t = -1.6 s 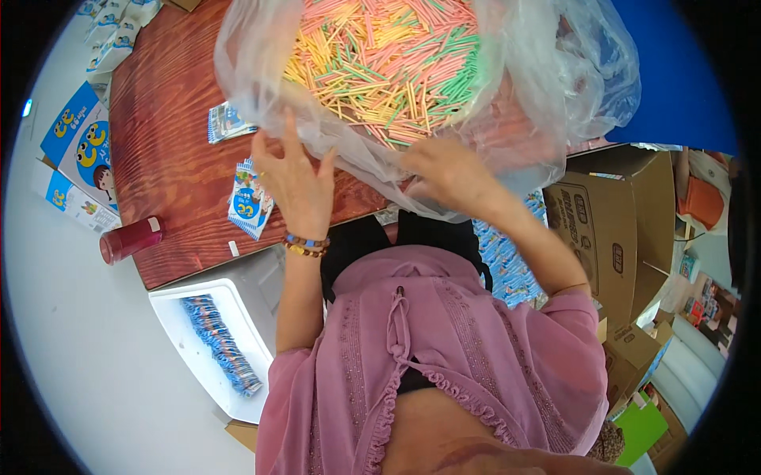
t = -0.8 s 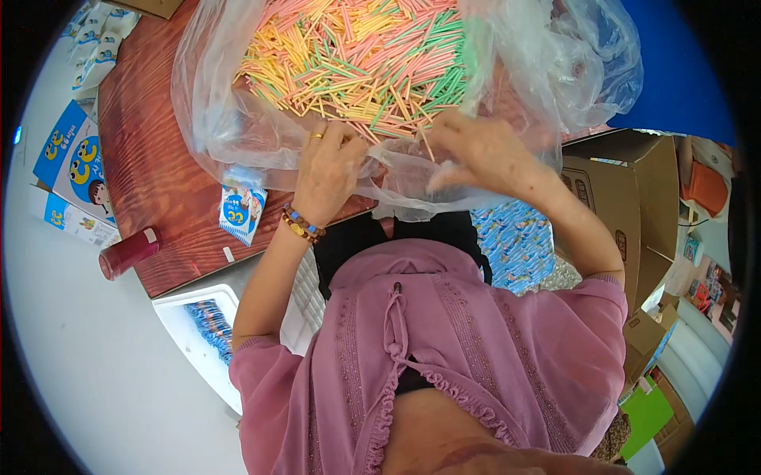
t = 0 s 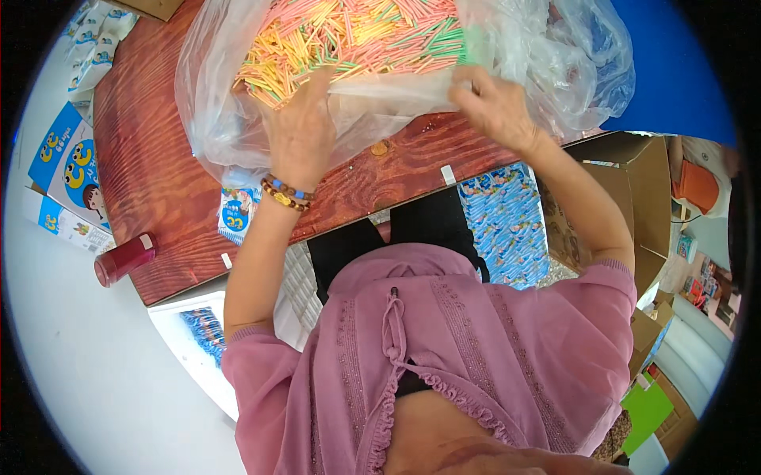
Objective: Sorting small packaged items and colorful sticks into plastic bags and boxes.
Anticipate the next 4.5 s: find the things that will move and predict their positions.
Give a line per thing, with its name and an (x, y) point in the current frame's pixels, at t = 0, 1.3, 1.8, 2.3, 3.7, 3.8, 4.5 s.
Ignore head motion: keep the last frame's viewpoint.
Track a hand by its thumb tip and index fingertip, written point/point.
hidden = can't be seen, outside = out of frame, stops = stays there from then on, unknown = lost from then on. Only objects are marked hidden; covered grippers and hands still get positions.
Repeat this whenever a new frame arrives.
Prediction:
clear plastic bag of colorful sticks: (354, 42) (361, 51) (373, 52) (362, 53) stops
stack of empty blue and white packets: (238, 211) (238, 211) (238, 211) (238, 211) (244, 215) (244, 219) (286, 152)
left hand: (329, 95)/(330, 76) (315, 155)/(292, 149) (279, 132)/(274, 114) (267, 143)/(268, 135) (253, 218)/(224, 201) (252, 220)/(223, 203) (285, 167)/(253, 147)
right hand: (464, 94)/(456, 92) (416, 150)/(421, 144) (445, 145)/(443, 142) (374, 156)/(356, 135) (255, 209)/(267, 181) (255, 214)/(265, 190) (296, 138)/(292, 113)

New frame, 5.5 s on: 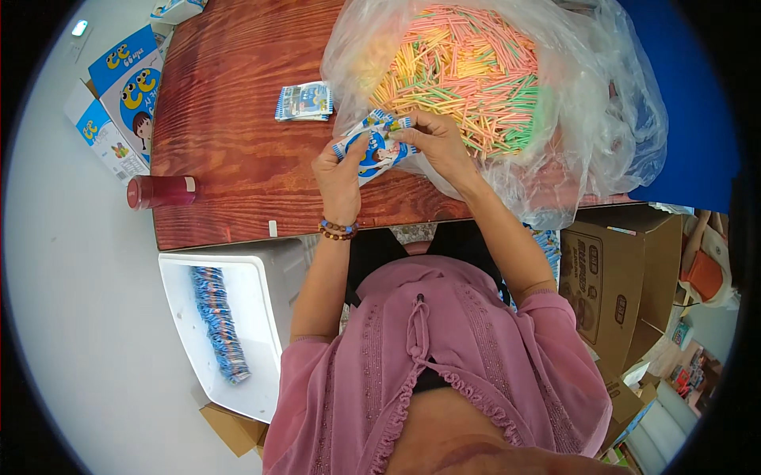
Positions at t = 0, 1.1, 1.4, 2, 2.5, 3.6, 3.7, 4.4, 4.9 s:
blue and white candy packet: (372, 146) (376, 148) (388, 148) (378, 150) (375, 149) (375, 148) (376, 147) (384, 142) (366, 138)
small bunch of yellow sticks: hidden hidden hidden hidden (471, 66) (443, 144) (455, 134) (445, 113) hidden
left hand: (364, 140)/(366, 133) (362, 142)/(366, 138) (368, 142)/(373, 134) (353, 146)/(362, 142) (351, 146)/(361, 141) (345, 151)/(359, 145) (350, 146)/(362, 140) (364, 134)/(384, 127) (354, 133)/(373, 117)
right hand: (394, 134)/(394, 135) (398, 168)/(392, 148) (399, 170)/(388, 149) (481, 76)/(474, 66) (473, 74)/(468, 59) (437, 149)/(433, 146) (447, 136)/(444, 136) (456, 105)/(448, 93) (400, 132)/(392, 93)

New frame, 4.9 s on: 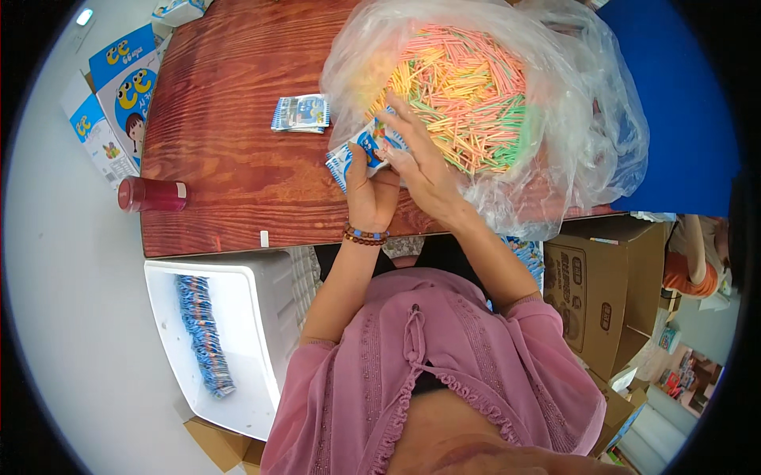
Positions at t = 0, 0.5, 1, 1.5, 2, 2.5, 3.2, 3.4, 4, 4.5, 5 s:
blue and white candy packet: (364, 151) (336, 140) (293, 135) stops
blue and white candy packet: hidden hidden hidden (360, 151) (359, 155) (347, 154) (365, 167) (363, 162) (366, 161) (378, 165) (376, 167)
left hand: (350, 146)/(368, 131) (325, 149)/(332, 133) (282, 165)/(264, 159) (358, 163)/(335, 152) (343, 154)/(334, 156) (342, 151)/(326, 139) (356, 157)/(359, 150) (360, 158)/(362, 151) (349, 153)/(356, 148) (361, 158)/(368, 153) (357, 162)/(362, 159)
right hand: (398, 146)/(392, 108) (347, 132)/(347, 126) (303, 116)/(301, 101) (384, 146)/(387, 126) (374, 139)/(375, 128) (369, 131)/(370, 132) (387, 153)/(388, 156) (390, 153)/(392, 157) (404, 169)/(398, 151) (394, 189)/(382, 159) (473, 97)/(469, 85)

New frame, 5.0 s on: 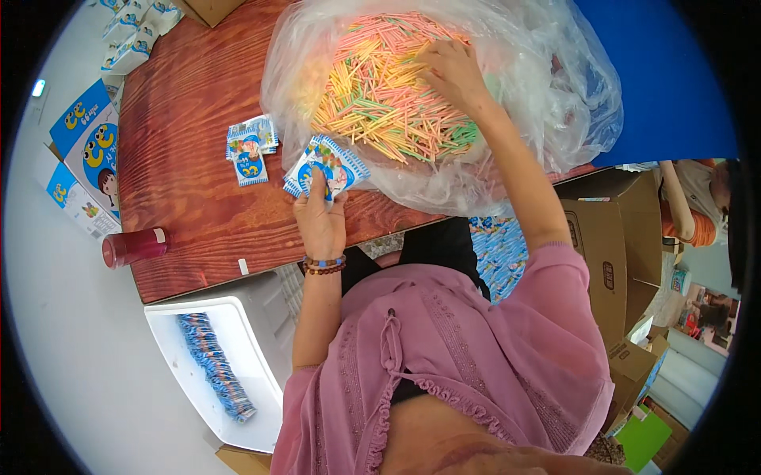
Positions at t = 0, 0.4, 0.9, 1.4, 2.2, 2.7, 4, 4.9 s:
blue and white candy packet: (332, 175) (327, 176) (327, 175) (324, 175) (336, 174) (348, 159) (307, 164) (254, 182)
small bunch of yellow sticks: hidden hidden (416, 47) (418, 133) (424, 140) (396, 126) (334, 137) hidden
left hand: (311, 174)/(316, 169) (308, 178)/(313, 172) (307, 179)/(313, 174) (305, 181)/(310, 176) (319, 176)/(323, 171) (330, 159)/(337, 154) (293, 163)/(306, 147) (256, 191)/(250, 171)
right hand: (420, 79)/(414, 68) (416, 69)/(406, 57) (416, 54)/(414, 48) (406, 138)/(401, 134) (426, 129)/(419, 125) (414, 112)/(409, 104) (344, 122)/(308, 92) (268, 176)/(261, 165)

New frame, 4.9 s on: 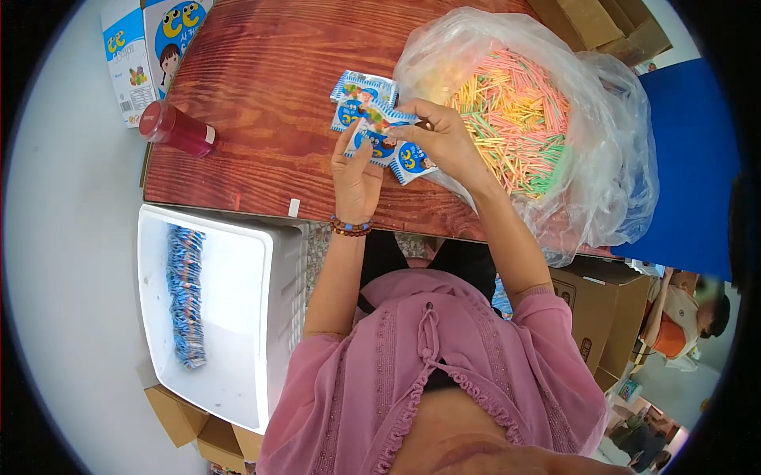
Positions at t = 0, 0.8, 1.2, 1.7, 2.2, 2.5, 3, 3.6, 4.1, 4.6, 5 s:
blue and white candy packet: (378, 131) (348, 124) stops
blue and white candy packet: hidden hidden (411, 139) (412, 140) (428, 154) (430, 158) (434, 160) (427, 159) (427, 159) (427, 159) (420, 159)
left hand: (367, 140)/(366, 120) (373, 148)/(356, 130) (394, 148)/(380, 149) (405, 140)/(404, 134) (418, 147)/(419, 142) (415, 147)/(420, 144) (421, 152)/(426, 149) (413, 148)/(418, 150) stops
right hand: (394, 133)/(389, 120) (394, 96)/(400, 87) (438, 141)/(444, 131) (439, 143)/(438, 142) (452, 157)/(446, 155) (464, 161)/(462, 156) (472, 180)/(466, 177) (534, 145)/(534, 132) (526, 139)/(527, 129) (534, 126)/(530, 116) (544, 137)/(533, 140)

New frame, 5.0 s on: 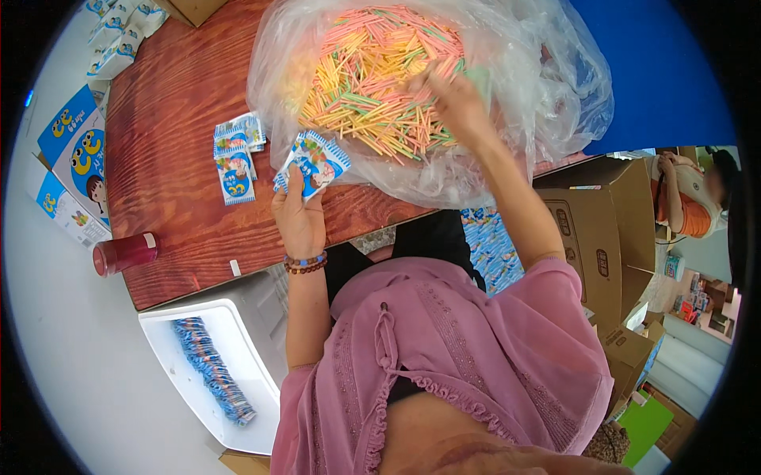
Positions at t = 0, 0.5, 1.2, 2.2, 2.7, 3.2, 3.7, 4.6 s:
blue and white candy packet: (312, 170) (322, 168) (329, 161) (271, 170) (231, 195) (239, 177) stops
blue and white candy packet: hidden hidden hidden hidden hidden hidden (305, 160) (289, 166)
small bunch of pink sticks: (420, 78) (398, 154) (380, 119) hidden hidden hidden hidden hidden
left hand: (294, 170)/(301, 162) (296, 170)/(305, 164) (308, 161)/(318, 151) (259, 181)/(271, 153) (229, 204)/(234, 180) (235, 210)/(221, 203) (302, 179)/(275, 170) (286, 168)/(286, 162)
right hand: (429, 76)/(420, 86) (391, 160)/(385, 153) (391, 109)/(387, 97) (297, 170)/(288, 135) (258, 169)/(256, 165) (243, 158)/(247, 150) (322, 140)/(323, 121) (315, 150)/(310, 144)

